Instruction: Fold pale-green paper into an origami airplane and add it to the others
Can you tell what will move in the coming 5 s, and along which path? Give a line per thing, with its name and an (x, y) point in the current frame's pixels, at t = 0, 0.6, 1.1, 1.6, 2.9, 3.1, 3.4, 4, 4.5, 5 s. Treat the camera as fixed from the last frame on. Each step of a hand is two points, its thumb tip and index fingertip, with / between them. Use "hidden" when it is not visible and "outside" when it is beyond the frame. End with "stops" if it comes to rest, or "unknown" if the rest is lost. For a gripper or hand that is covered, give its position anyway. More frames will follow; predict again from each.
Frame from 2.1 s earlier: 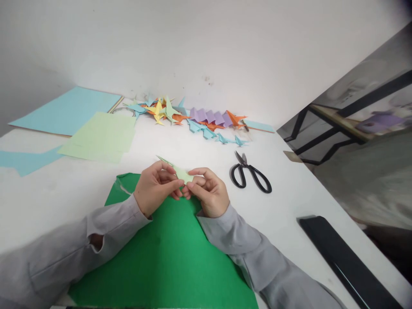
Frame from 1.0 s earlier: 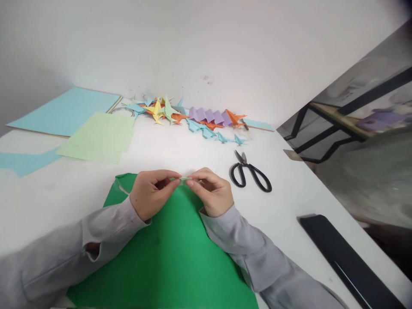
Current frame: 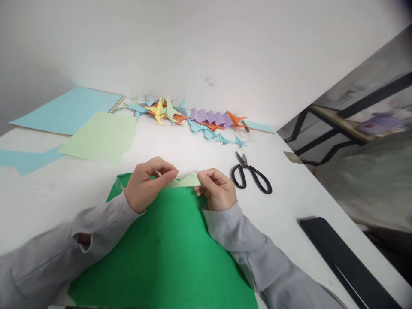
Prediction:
left hand: (178, 171)/(178, 175) (180, 177)/(179, 175) (180, 174)/(175, 171) (184, 183)/(180, 181) (185, 190)/(185, 184) (186, 192)/(188, 184) (184, 187)/(183, 199) (195, 210)/(183, 224) (198, 203)/(191, 215) (198, 207)/(189, 218)
right hand: (198, 172)/(200, 178) (206, 167)/(206, 173) (191, 179)/(192, 177) (187, 186)/(187, 182) (188, 188)/(188, 183) (187, 191)/(190, 191) (188, 192)/(190, 183) (181, 197)/(187, 219) (193, 192)/(194, 210) (192, 192)/(191, 222)

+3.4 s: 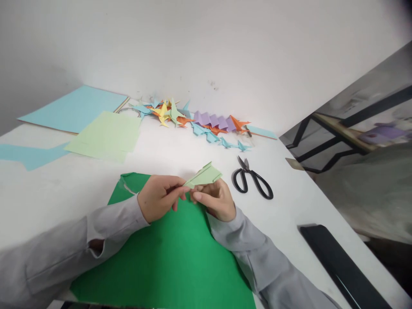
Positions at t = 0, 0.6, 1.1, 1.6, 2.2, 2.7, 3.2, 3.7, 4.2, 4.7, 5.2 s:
left hand: (188, 188)/(186, 200) (199, 211)/(186, 225) (202, 205)/(194, 216) (202, 208)/(192, 219) (198, 211)/(185, 221) (200, 210)/(188, 222) (198, 212)/(183, 228) (196, 206)/(179, 221) (196, 200)/(178, 218) (202, 204)/(190, 220) (198, 207)/(191, 219)
right hand: (192, 193)/(193, 185) (185, 198)/(190, 220) (197, 194)/(197, 212) (197, 194)/(194, 223) (187, 191)/(189, 226) (191, 192)/(190, 220) (191, 191)/(189, 226) (201, 183)/(210, 209) (218, 173)/(211, 200) (200, 179)/(203, 199) (190, 188)/(196, 200)

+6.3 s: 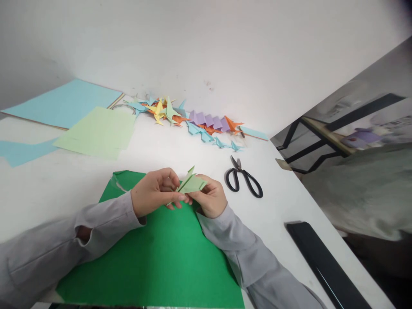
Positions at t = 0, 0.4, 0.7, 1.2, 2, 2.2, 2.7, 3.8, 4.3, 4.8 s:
left hand: (189, 198)/(177, 188) (189, 203)/(176, 189) (188, 191)/(179, 192) (190, 200)/(177, 194) (189, 197)/(185, 184) (188, 189)/(183, 186) (187, 190)/(182, 186) (189, 194)/(181, 192) (184, 182)/(174, 185) (182, 185)/(184, 174)
right hand: (183, 189)/(186, 190) (184, 201)/(183, 195) (189, 193)/(185, 192) (190, 197)/(187, 193) (188, 202)/(182, 194) (191, 199)/(184, 193) (192, 198)/(184, 193) (185, 199)/(185, 189) (193, 196)/(184, 185) (194, 204)/(181, 193)

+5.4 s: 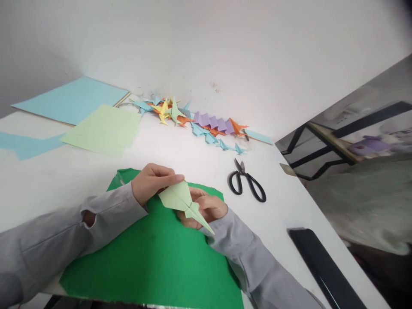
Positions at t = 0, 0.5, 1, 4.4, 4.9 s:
left hand: (184, 174)/(176, 188) (181, 168)/(180, 177) (191, 176)/(189, 171) (176, 161)/(175, 163) (176, 160)/(175, 163)
right hand: (195, 207)/(183, 195) (215, 176)/(215, 167) (191, 178)/(198, 171) (182, 136)/(186, 133) unknown

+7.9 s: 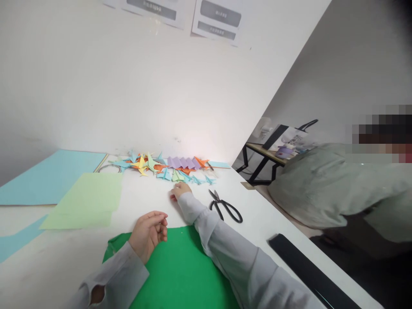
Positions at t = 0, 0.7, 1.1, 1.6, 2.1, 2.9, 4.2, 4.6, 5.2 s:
small pale-green paper sheet: (100, 191) (100, 191) (100, 191) (100, 191) (100, 191) (105, 190) (192, 226) (191, 229) (171, 215)
left hand: (167, 214)/(166, 216) (140, 205)/(139, 204) (121, 201)/(112, 203) (120, 201)/(111, 195) (118, 201)/(110, 195) (108, 195)/(104, 191) (163, 215)/(156, 201) (170, 229)/(170, 218) (161, 214)/(157, 208)
right hand: (171, 188)/(172, 185) (191, 224)/(189, 233) (190, 225)/(186, 232) (190, 226)/(183, 233) (189, 226)/(182, 233) (188, 228)/(181, 235) (204, 212)/(204, 209) (206, 211)/(205, 208) (177, 237)/(172, 219)

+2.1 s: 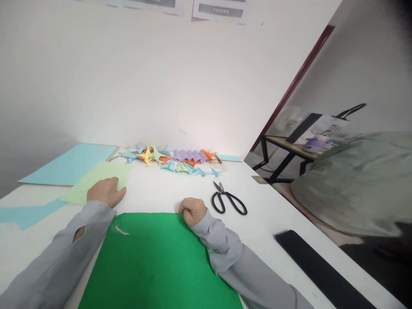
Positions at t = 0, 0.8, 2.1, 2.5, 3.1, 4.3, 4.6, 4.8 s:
small pale-green paper sheet: (111, 175) (112, 175) (184, 207) (182, 211) (167, 198) (168, 195) (168, 192) (171, 192)
left hand: (124, 186)/(118, 181) (115, 180)/(112, 177) (159, 197)/(156, 187) (164, 209)/(167, 202) (158, 196)/(156, 193) (159, 209)/(163, 193) (166, 213)/(175, 200) (171, 216)/(176, 202)
right hand: (187, 212)/(179, 217) (186, 213)/(178, 219) (199, 197)/(198, 194) (201, 196)/(200, 193) (173, 219)/(168, 202) (178, 197)/(183, 206) (180, 197)/(178, 192) (181, 198)/(175, 192)

